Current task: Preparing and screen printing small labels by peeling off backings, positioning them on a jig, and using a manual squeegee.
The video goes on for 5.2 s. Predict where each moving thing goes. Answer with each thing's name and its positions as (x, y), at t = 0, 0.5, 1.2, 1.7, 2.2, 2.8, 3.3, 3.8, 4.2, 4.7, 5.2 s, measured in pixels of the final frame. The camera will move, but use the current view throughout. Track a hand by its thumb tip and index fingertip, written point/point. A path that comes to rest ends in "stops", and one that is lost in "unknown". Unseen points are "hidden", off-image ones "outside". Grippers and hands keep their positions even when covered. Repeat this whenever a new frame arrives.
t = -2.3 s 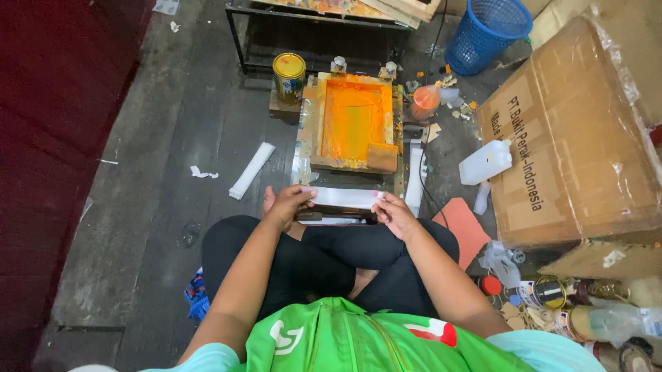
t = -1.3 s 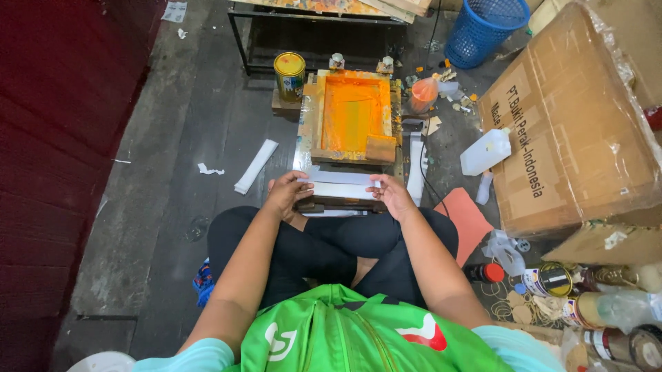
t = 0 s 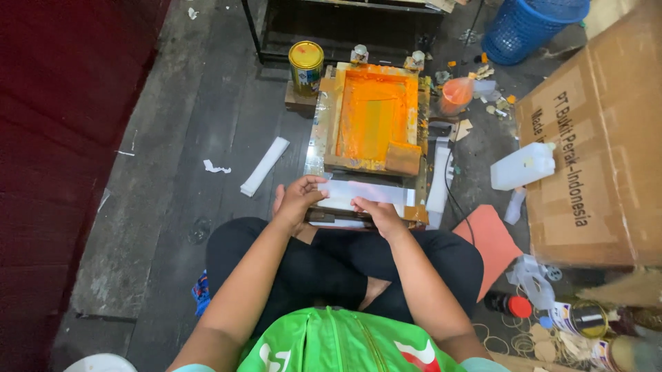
translucent white label strip: (364, 192) (367, 193) (373, 195) (358, 187) (341, 177) (328, 175) (325, 187) (327, 180) (330, 174) stops
left hand: (329, 193)/(325, 180) (336, 195)/(334, 177) (338, 199)/(335, 184) (320, 184)/(314, 176) (304, 172)/(299, 168) (312, 176)/(325, 160) (352, 188)/(349, 180) (333, 177)/(337, 169) (311, 167)/(318, 159) (290, 163)/(294, 154) (300, 165)/(304, 157)
right hand: (357, 197)/(353, 202) (343, 194)/(339, 193) (343, 193)/(340, 184) (360, 185)/(354, 177) (375, 178)/(370, 169) (368, 181)/(362, 171) (348, 193)/(342, 182) (361, 188)/(355, 177) (370, 183)/(365, 173) stops

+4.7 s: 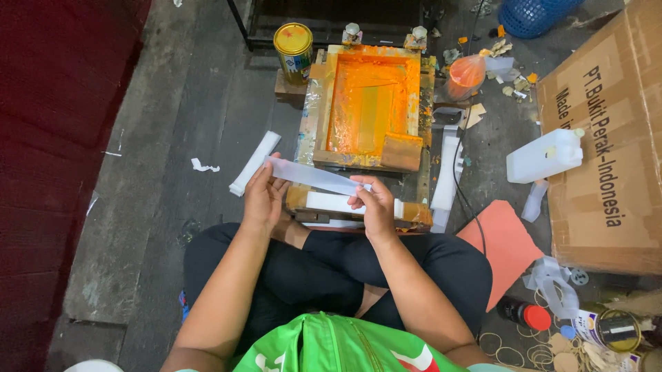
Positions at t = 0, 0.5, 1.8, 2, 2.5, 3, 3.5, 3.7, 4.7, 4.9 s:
translucent white label strip: (316, 178) (315, 175) (317, 171) (323, 172) (321, 172) (335, 162) (349, 187) (362, 174) (368, 112) (368, 114)
wooden printing screen with orange ink: (369, 105) (369, 105) (369, 105) (369, 105) (369, 105) (368, 103) (372, 83) (375, 76) stops
wooden squeegee: (401, 152) (401, 152) (401, 152) (401, 152) (401, 152) (395, 149) (413, 111) (418, 94) stops
left hand: (269, 165)/(275, 154) (280, 167)/(286, 158) (313, 181)/(312, 170) (326, 191)/(326, 180) (331, 196)/(332, 181) (336, 199)/(337, 187) (341, 212)/(343, 200) (349, 198)/(351, 187) (370, 193)/(362, 171) (372, 194)/(364, 171)
right hand: (359, 187)/(353, 176) (361, 186)/(354, 176) (324, 213)/(329, 219) (328, 207)/(334, 211) (371, 169)/(376, 121) (386, 169)/(384, 131) (394, 135)/(401, 114) (398, 119)/(408, 98) stops

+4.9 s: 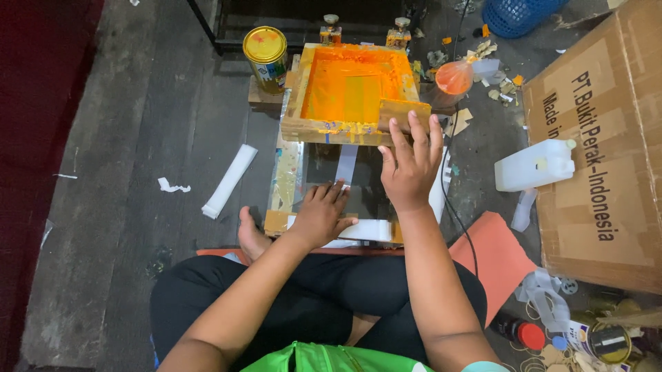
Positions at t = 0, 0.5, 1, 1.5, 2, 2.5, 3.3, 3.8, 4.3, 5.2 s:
translucent white label strip: (348, 158) (343, 157) (338, 168) (338, 168) (338, 168) hidden hidden hidden hidden hidden
wooden printing screen with orange ink: (353, 92) (353, 93) (353, 94) (352, 96) (353, 112) (352, 119) stops
wooden squeegee: (403, 115) (403, 116) (403, 117) (401, 123) (388, 155) (380, 170) (380, 184) (383, 173) (366, 117) (355, 179)
left hand: (357, 220)/(347, 193) (358, 219)/(347, 192) (334, 184)/(321, 151) (328, 176)/(303, 145) (324, 173)/(315, 148) (328, 187)/(306, 154) (324, 194)/(304, 168) (322, 198)/(303, 173) (330, 142)/(312, 119) (328, 192)/(310, 165)
right hand: (384, 143)/(390, 121) (383, 144)/(390, 123) (382, 145)/(390, 125) (379, 150)/(388, 131) (373, 179)/(374, 151) (370, 192)/(365, 149) (368, 202)/(366, 159) (384, 179)/(388, 181) (368, 128)/(355, 116) (356, 190)/(343, 173)

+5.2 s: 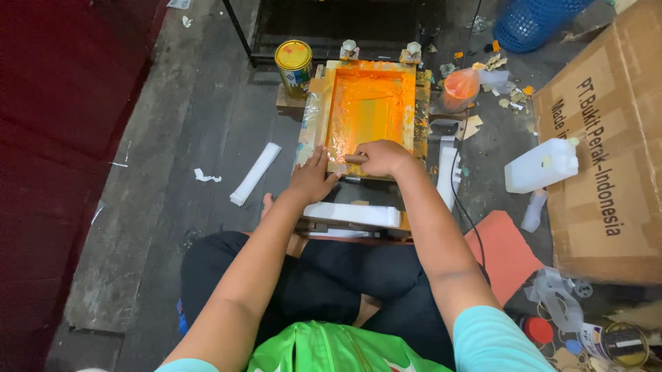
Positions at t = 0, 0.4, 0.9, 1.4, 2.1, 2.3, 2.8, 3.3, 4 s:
wooden squeegee: (365, 158) (368, 138) (369, 112) (367, 138) (375, 113) (375, 118) (367, 155) (370, 119) (367, 142)
left hand: (341, 173)/(326, 151) (340, 163)/(326, 146) (345, 131)/(333, 110) (342, 166)/(328, 144) (346, 135)/(331, 117) (347, 129)/(332, 110) (340, 165)/(326, 147) (337, 146)/(326, 129) (339, 156)/(325, 140)
right hand: (366, 167)/(356, 156) (375, 144)/(360, 139) (370, 124)/(364, 105) (365, 144)/(359, 133) (379, 122)/(378, 122) (373, 127)/(371, 110) (367, 165)/(360, 155) (372, 127)/(364, 117) (361, 149)/(361, 134)

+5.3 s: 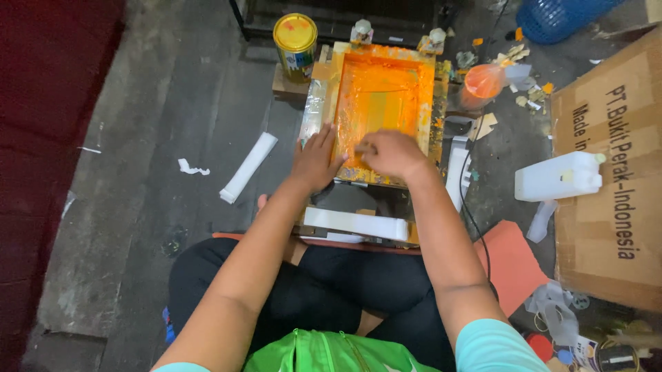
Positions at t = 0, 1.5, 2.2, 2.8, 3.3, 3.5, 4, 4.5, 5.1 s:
wooden squeegee: (373, 150) (371, 172) (381, 117) (369, 170) (413, 168) (407, 164) (403, 169) (403, 165) (419, 136)
left hand: (347, 154)/(334, 127) (348, 182)/(328, 150) (353, 151)/(334, 123) (346, 185)/(328, 152) (335, 205)/(322, 170) (338, 194)/(318, 155) (334, 173)/(315, 151) (334, 175)/(323, 157) (307, 163)/(299, 144)
right hand: (367, 154)/(362, 147) (368, 179)/(359, 163) (385, 125)/(375, 110) (367, 178)/(361, 168) (421, 180)/(412, 161) (419, 175)/(407, 158) (404, 192)/(400, 166) (389, 188)/(385, 152) (393, 162)/(399, 147)

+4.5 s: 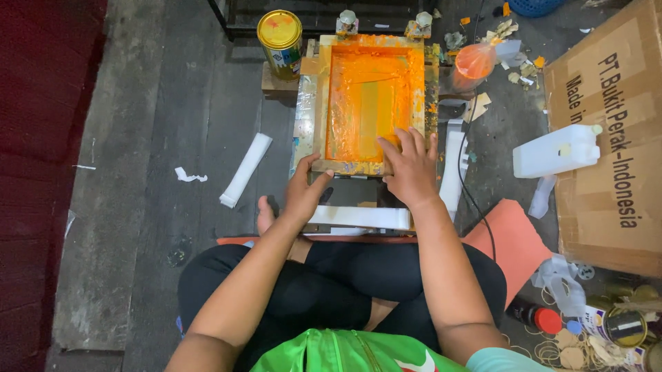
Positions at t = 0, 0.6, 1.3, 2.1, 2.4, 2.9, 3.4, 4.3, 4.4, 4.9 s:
translucent white label strip: hidden (357, 165) (358, 159) (359, 161) (362, 164) (360, 179) (348, 190) (384, 180) stops
wooden printing screen with orange ink: (370, 104) (374, 91) (373, 87) (374, 88) (373, 89) (371, 94) (368, 103) stops
wooden squeegee: (400, 154) (414, 124) (417, 117) (417, 118) (416, 118) (410, 132) (399, 153) stops
left hand: (332, 170)/(320, 154) (305, 161)/(295, 142) (369, 218)/(363, 189) (366, 209)/(353, 190) (362, 208)/(358, 193) (342, 188)/(341, 187) (320, 195)/(325, 173) (352, 190)/(359, 185) (353, 188)/(360, 184) (359, 193)/(364, 192)
right hand: (388, 178)/(381, 143) (390, 153)/(395, 137) (395, 145)/(403, 129) (394, 147)/(402, 131) (395, 148)/(402, 132) (391, 160)/(398, 137) (403, 177)/(383, 145) (350, 198)/(357, 144) (352, 194)/(355, 144) (358, 186)/(353, 143)

